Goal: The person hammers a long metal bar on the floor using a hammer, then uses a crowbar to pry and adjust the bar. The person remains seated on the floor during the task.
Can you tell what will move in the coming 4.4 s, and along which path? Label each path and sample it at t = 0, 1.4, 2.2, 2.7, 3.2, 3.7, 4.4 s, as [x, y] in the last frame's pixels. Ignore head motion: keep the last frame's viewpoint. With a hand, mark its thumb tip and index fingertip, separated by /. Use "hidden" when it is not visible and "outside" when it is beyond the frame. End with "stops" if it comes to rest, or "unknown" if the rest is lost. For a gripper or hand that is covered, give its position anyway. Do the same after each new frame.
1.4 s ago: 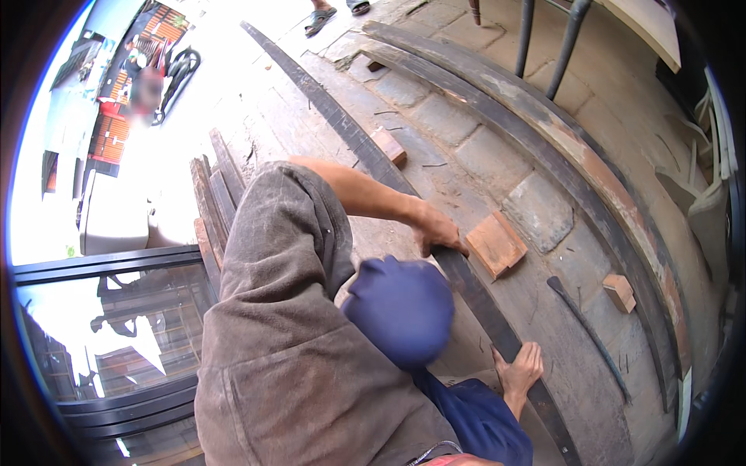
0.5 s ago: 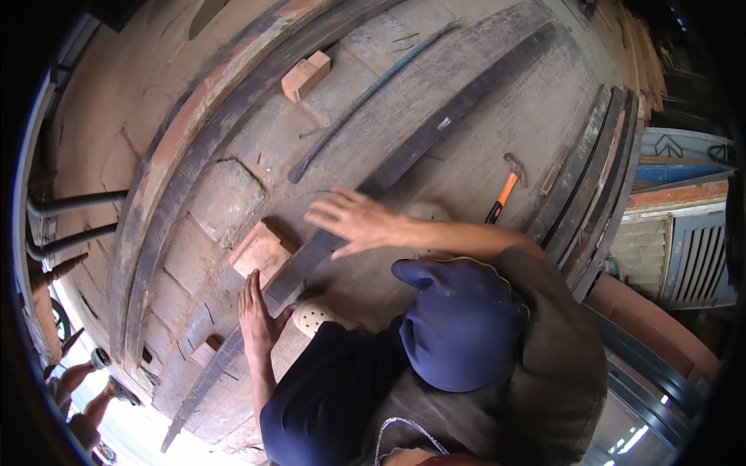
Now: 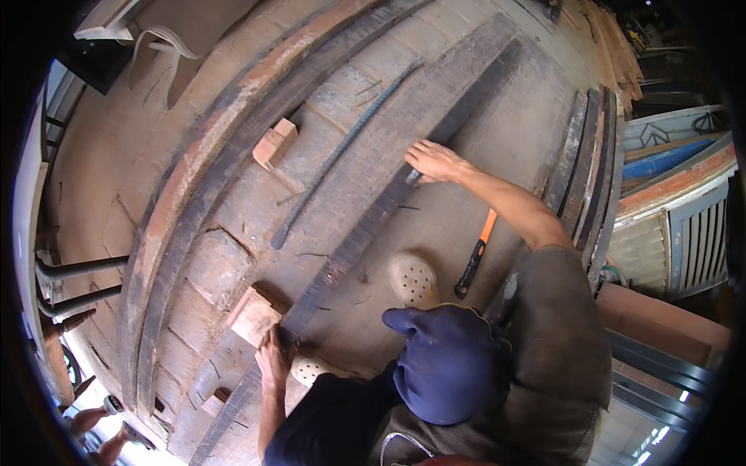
long dark beam: [321, 289] [269, 380] [300, 330] [277, 343] [235, 376] [252, 350] [252, 404]
left hand: [295, 345]/[274, 325] [314, 386]/[272, 368] [307, 360]/[285, 329] [274, 380]/[257, 350] [240, 402]/[223, 374] [252, 383]/[229, 362] [289, 385]/[265, 367]
right hand: [417, 185]/[410, 159] [346, 309]/[333, 285] [370, 271]/[360, 235] [331, 294]/[321, 249] [286, 329]/[273, 281] [285, 322]/[277, 282] [337, 319]/[307, 310]

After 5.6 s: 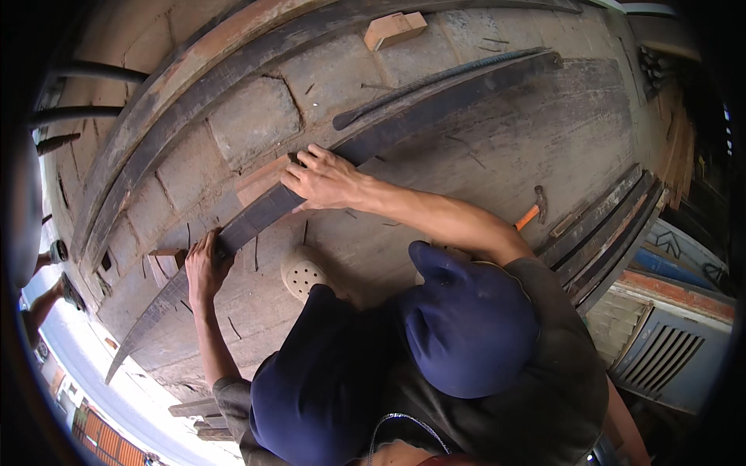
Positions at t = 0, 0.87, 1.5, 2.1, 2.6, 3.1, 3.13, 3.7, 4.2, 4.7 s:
long dark beam: [239, 231] [252, 225] [302, 162] [315, 173] [321, 174] [332, 173] [330, 173] [349, 160] stops
claw hammer with orange and black handle: [526, 219] [526, 219] [526, 219] [557, 234] [589, 154] [592, 61] [590, 60] [583, 50] [586, 40] [583, 66]
left hand: [231, 259]/[219, 230] [257, 239]/[219, 205] [317, 173]/[287, 145] [338, 177]/[314, 155] [332, 183]/[311, 157] [333, 185]/[312, 162] [332, 186]/[311, 163] [361, 173]/[335, 146] [349, 174]/[333, 145] [348, 173]/[332, 145]
right hand: [301, 209]/[293, 176] [365, 170]/[378, 118] [483, 208]/[499, 207] [566, 268]/[571, 269] [606, 137]/[599, 148] [612, 36]/[606, 52] [612, 35]/[606, 50] [611, 28]/[604, 33] [612, 33]/[611, 40] [617, 69]/[615, 72]

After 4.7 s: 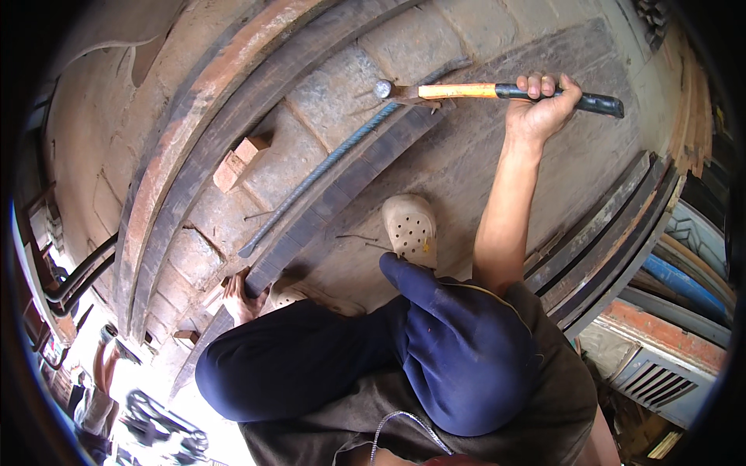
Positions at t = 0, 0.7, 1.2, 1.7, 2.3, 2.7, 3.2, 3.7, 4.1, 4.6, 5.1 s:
claw hammer with orange and black handle: [495, 91] [555, 118] [480, 84] [506, 93] [486, 138] [464, 84] [488, 84] [504, 100] [497, 89] [512, 43] [492, 148]
right hand: [565, 75]/[564, 79] [627, 118]/[622, 125] [552, 73]/[553, 76] [575, 84]/[574, 86] [560, 110]/[546, 115] outside/[498, 14] [525, 8]/[521, 20] [558, 38]/[549, 48] [540, 18]/[531, 27] outside [491, 94]/[494, 101]

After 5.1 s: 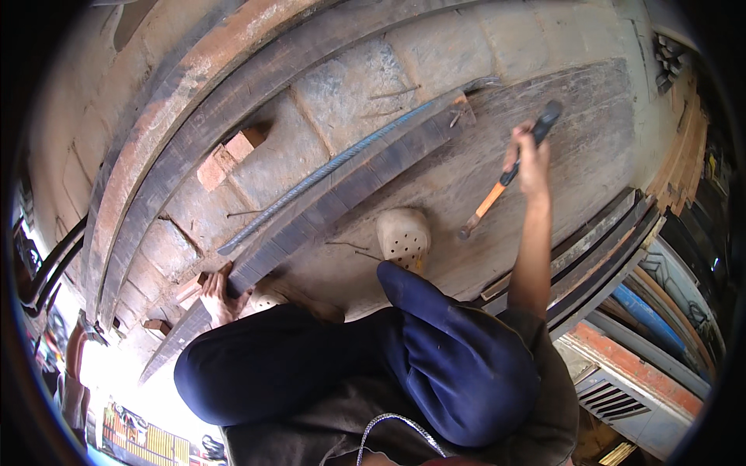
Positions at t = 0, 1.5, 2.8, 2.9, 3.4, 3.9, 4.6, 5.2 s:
long dark beam: [245, 275] [200, 333] [208, 326] [202, 330] [204, 330] [182, 372] [215, 332] [222, 321]
claw hammer with orange and black handle: [504, 182] hidden [425, 278] stops
square reddish wooden block: [190, 289] [190, 289] [190, 289] [190, 289] [190, 289] [198, 290] [212, 301] [212, 301]
left hand: [253, 286]/[229, 266] [269, 282]/[250, 274] [206, 354]/[204, 320] [197, 357]/[198, 327] [201, 355]/[198, 325] [232, 284]/[192, 291] [251, 301]/[227, 322] [215, 339]/[200, 340]
right hand: [516, 128]/[516, 135] [347, 237]/[330, 186] [328, 279]/[306, 239] [327, 274]/[302, 242] [362, 266]/[314, 235] [341, 227]/[297, 195] [380, 211]/[350, 185] [347, 157]/[354, 128]

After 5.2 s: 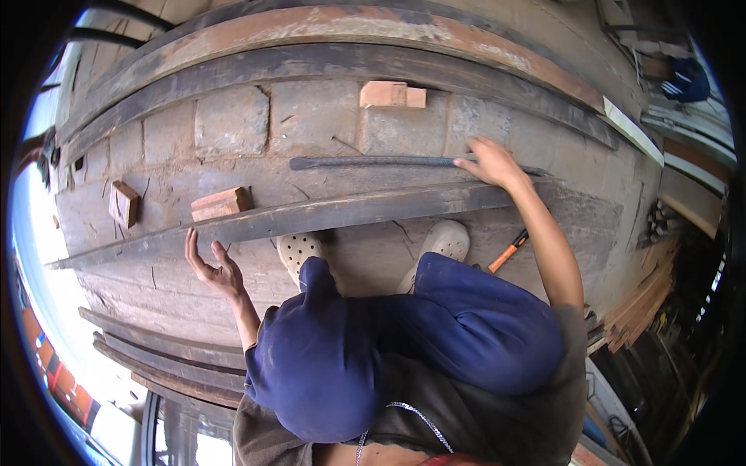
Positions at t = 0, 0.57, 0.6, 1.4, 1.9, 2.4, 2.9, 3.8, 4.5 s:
long dark beam: [239, 227] [237, 224] [238, 222] [222, 215] stops
blue-gray rebar crowbar: [420, 161] [410, 151] [410, 148] [179, 252] [137, 272] hidden hidden hidden hidden
notched wooden block: [393, 96] [393, 96] [393, 96] [338, 100] [393, 100] [528, 236] [410, 306] [147, 235] [168, 259]
left hand: [215, 240]/[196, 231] [245, 208]/[241, 208] [245, 208]/[238, 205] unknown
right hand: [457, 164]/[469, 150] [446, 165]/[450, 151] [446, 164]/[450, 149] [326, 119]/[332, 92] [404, 118]/[399, 80] [528, 256]/[556, 215] [409, 353]/[441, 252] [163, 246]/[145, 238] [147, 300]/[146, 247]

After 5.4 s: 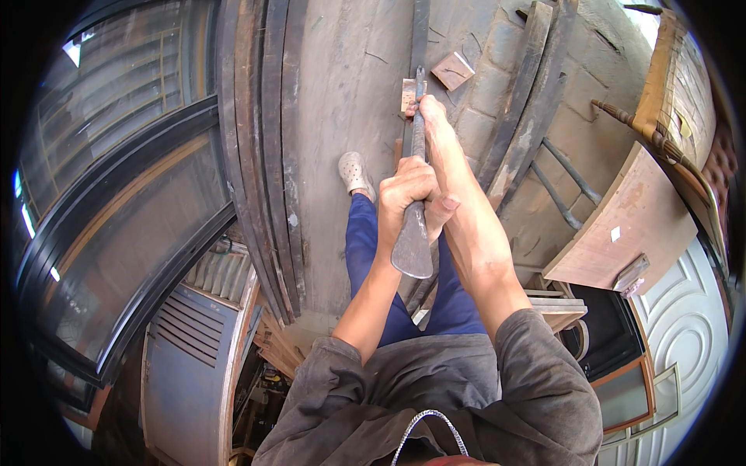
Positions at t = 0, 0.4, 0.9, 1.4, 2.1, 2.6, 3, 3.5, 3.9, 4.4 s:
blue-gray rebar crowbar: [417, 151] [428, 188] [416, 199] [423, 189] [417, 169] [416, 165] [421, 174] [414, 176] [421, 173] [432, 176]
left hand: [467, 200]/[426, 208] [470, 265]/[437, 265] [464, 280]/[431, 286] [455, 275]/[435, 276] [410, 250]/[402, 248] [407, 238]/[402, 237] [415, 240]/[416, 247] [408, 234]/[407, 241] [417, 235]/[416, 243] [423, 236]/[425, 256]
right hand: [421, 97]/[414, 99] [425, 119]/[421, 119] [411, 137]/[406, 137] [421, 124]/[417, 123] [416, 152]/[414, 155] [412, 151]/[415, 158] [413, 177]/[417, 185] [407, 173]/[413, 180] [414, 173]/[417, 180] [428, 172]/[426, 186]

